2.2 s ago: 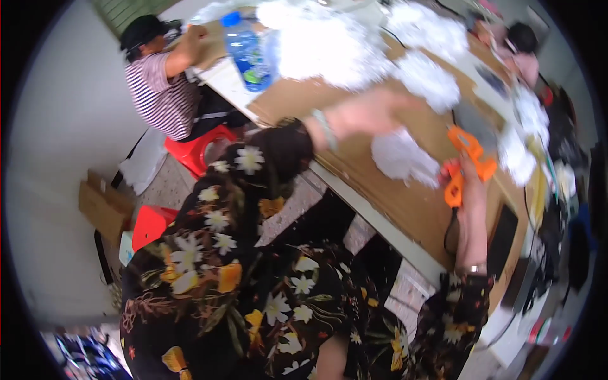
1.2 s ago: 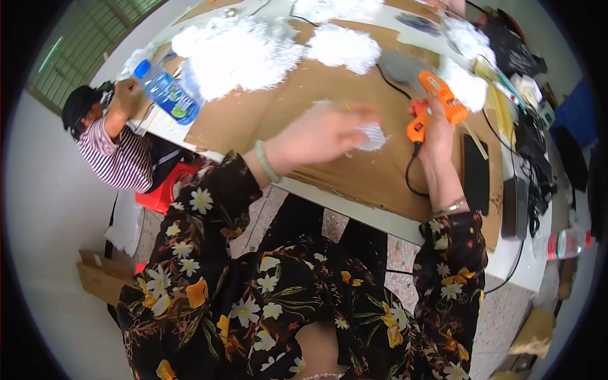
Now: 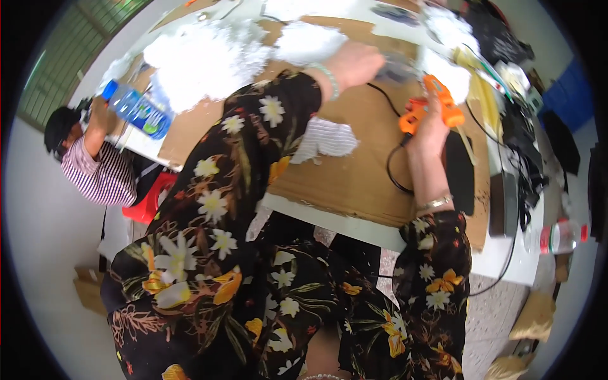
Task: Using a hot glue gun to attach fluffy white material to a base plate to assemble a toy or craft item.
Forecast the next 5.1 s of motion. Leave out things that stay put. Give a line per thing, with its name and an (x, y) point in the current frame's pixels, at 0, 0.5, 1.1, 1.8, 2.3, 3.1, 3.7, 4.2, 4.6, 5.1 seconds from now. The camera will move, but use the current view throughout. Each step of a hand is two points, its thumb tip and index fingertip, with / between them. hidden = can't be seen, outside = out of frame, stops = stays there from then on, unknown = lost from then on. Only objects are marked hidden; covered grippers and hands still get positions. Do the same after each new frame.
orange hot glue gun: (436, 102) (432, 98) (437, 104) (435, 104) (432, 101) (401, 95) (372, 103) (373, 101) (371, 99) (379, 103)
white fluffy fabric piece with ribbed backing: (323, 139) (323, 139) (323, 139) (323, 139) (320, 133) (322, 131) (319, 126) (315, 129) stops
left hand: (375, 67)/(373, 67) (375, 64)/(373, 67) outside (294, 139)/(307, 132) (297, 150)/(306, 146) (299, 149)/(312, 141) (301, 153)/(311, 146) (260, 113)/(262, 106) (282, 140)/(279, 131) (298, 168)/(297, 149)
right hand: (437, 93)/(432, 91) (433, 88)/(424, 84) (435, 92)/(426, 87) (432, 92)/(426, 89) (427, 90)/(420, 88) (390, 91)/(381, 94) (363, 103)/(353, 109) (363, 101)/(355, 113) (360, 99)/(353, 110) (374, 111)/(369, 114)

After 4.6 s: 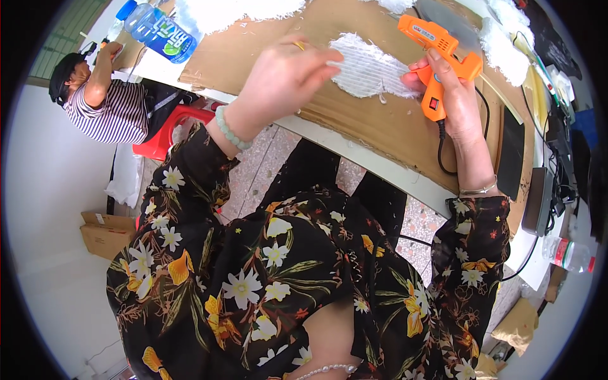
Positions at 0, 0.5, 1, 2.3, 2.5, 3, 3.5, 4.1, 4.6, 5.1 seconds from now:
orange hot glue gun: (444, 55) (455, 61) (473, 93) (457, 91) (457, 90) (440, 77) (426, 67) (410, 57) (400, 52) (393, 53)
white fluffy fabric piece with ribbed backing: (371, 69) (374, 70) (375, 71) (375, 73) (375, 74) (371, 70) (375, 71) (378, 75) (386, 77) (385, 77)
left hand: (336, 74)/(333, 63) (348, 110)/(350, 88) (347, 112)/(350, 91) (342, 112)/(344, 89) (343, 112)/(344, 89) (340, 109)/(338, 90) (343, 109)/(339, 91) (346, 112)/(340, 94) (347, 115)/(340, 100) (347, 116)/(341, 100)
right hand: (434, 51)/(419, 60) (450, 67)/(440, 70) (464, 102)/(464, 109) (446, 103)/(448, 98) (444, 104)/(447, 100) (429, 94)/(435, 94) (413, 84)/(426, 87) (394, 70)/(406, 68) (381, 67)/(399, 67) (376, 70)/(391, 69)

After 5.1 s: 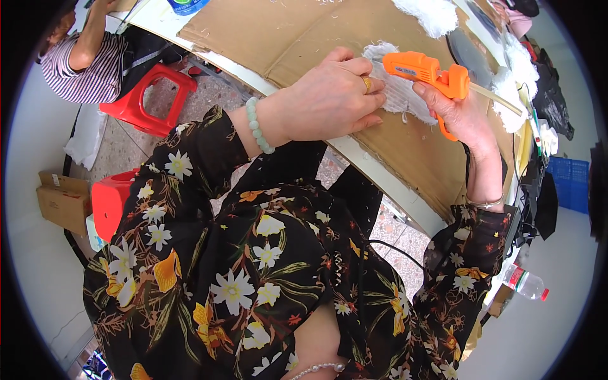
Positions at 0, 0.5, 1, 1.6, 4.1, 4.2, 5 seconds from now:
orange hot glue gun: (432, 75) (440, 79) (449, 89) (477, 88) (493, 117) (497, 121) (469, 131)
white fluffy fabric piece with ribbed backing: (399, 88) (402, 88) (398, 81) (403, 74) (409, 89) stops
left hand: (375, 118)/(372, 102) (376, 119)/(375, 102) (375, 114)/(374, 94) (385, 91)/(386, 79) (410, 99)/(442, 85) (410, 99)/(441, 86) (412, 99)/(442, 81)
right hand: (416, 85)/(422, 87) (424, 86)/(429, 88) (434, 94)/(437, 98) (483, 85)/(460, 89) (495, 107)/(481, 98) (499, 111)/(484, 103) (457, 131)/(453, 128)

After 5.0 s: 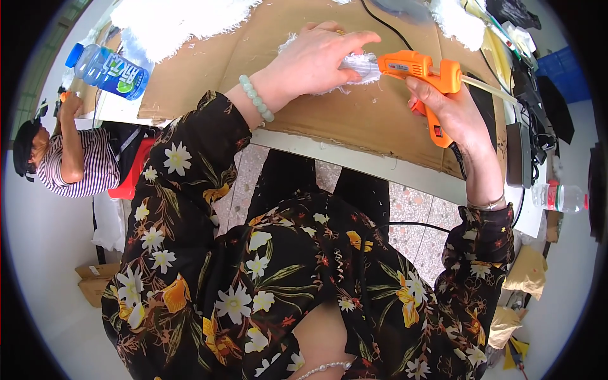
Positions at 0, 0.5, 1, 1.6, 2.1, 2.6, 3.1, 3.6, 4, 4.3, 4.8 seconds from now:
orange hot glue gun: (425, 74) (422, 70) (424, 75) (418, 82) (450, 64) (417, 50) (415, 42) (428, 54) (426, 51) (431, 85) (420, 91)
left hand: (355, 73)/(375, 40) (359, 73)/(379, 44) (357, 71)/(378, 44) (347, 56)/(374, 40) (337, 51)/(355, 46) (337, 54)/(352, 49) (338, 54)/(354, 48) (330, 50)/(342, 41) (339, 85)/(345, 76) (333, 83)/(338, 76) (333, 80)/(338, 74)
right hand: (409, 82)/(409, 80) (405, 78)/(406, 76) (408, 84)/(413, 88) (406, 91)/(410, 96) (460, 53)/(439, 58) (422, 38)/(403, 38) (414, 31)/(402, 32) (431, 45)/(407, 52) (430, 47)/(409, 58) (426, 95)/(419, 104) (407, 106)/(413, 110)

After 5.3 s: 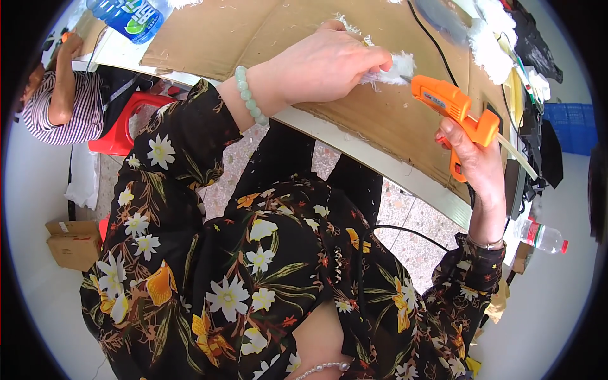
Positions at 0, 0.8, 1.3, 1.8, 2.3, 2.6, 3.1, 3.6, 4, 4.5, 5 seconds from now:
orange hot glue gun: (459, 111) (442, 100) (435, 94) (434, 97) (427, 104) (439, 97) (449, 102) (445, 93) (438, 83) (455, 98) (483, 121)
white fluffy fabric piece with ribbed backing: (388, 66) (375, 66) (366, 66) (367, 67) (369, 66) (365, 66) (369, 65) (371, 62) (382, 66) (392, 68) (391, 74)
left hand: (366, 67)/(381, 66) (358, 60)/(372, 58) (351, 51)/(368, 50) (353, 50)/(370, 48) (346, 44)/(369, 44) (343, 44)/(367, 43) (344, 43)/(366, 42) (370, 73)/(376, 50) (376, 83)/(388, 51) (378, 76)/(391, 53) (381, 76)/(403, 63)
right hand: (447, 122)/(444, 124) (426, 112)/(426, 105) (418, 108)/(421, 103) (419, 108)/(424, 107) (410, 118)/(418, 117) (421, 109)/(425, 112) (434, 111)/(437, 115) (429, 106)/(434, 105) (422, 99)/(424, 93) (441, 113)/(442, 109) (474, 131)/(466, 124)

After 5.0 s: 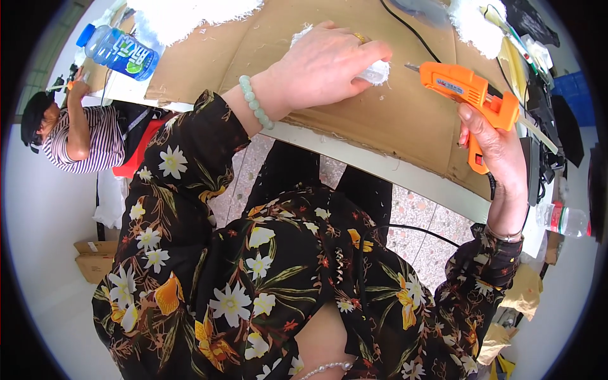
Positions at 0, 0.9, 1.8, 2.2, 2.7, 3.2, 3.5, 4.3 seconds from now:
orange hot glue gun: (473, 97) (482, 98) (462, 86) (455, 81) stops
white fluffy fabric piece with ribbed backing: (371, 70) (366, 62) (338, 61) (357, 54) (363, 55) (337, 59) (361, 60) (352, 57)
left hand: (362, 75)/(379, 57) (376, 68)/(385, 37) (330, 82)/(335, 39) (342, 78)/(362, 58) (344, 72)/(366, 67) (317, 45)/(322, 27) (342, 70)/(360, 56) (350, 50)/(351, 20)
right hand: (464, 109)/(458, 105) (478, 103)/(467, 108) (459, 91)/(448, 107) (452, 87)/(440, 100) (449, 92)/(437, 96) (445, 92)/(433, 94) stops

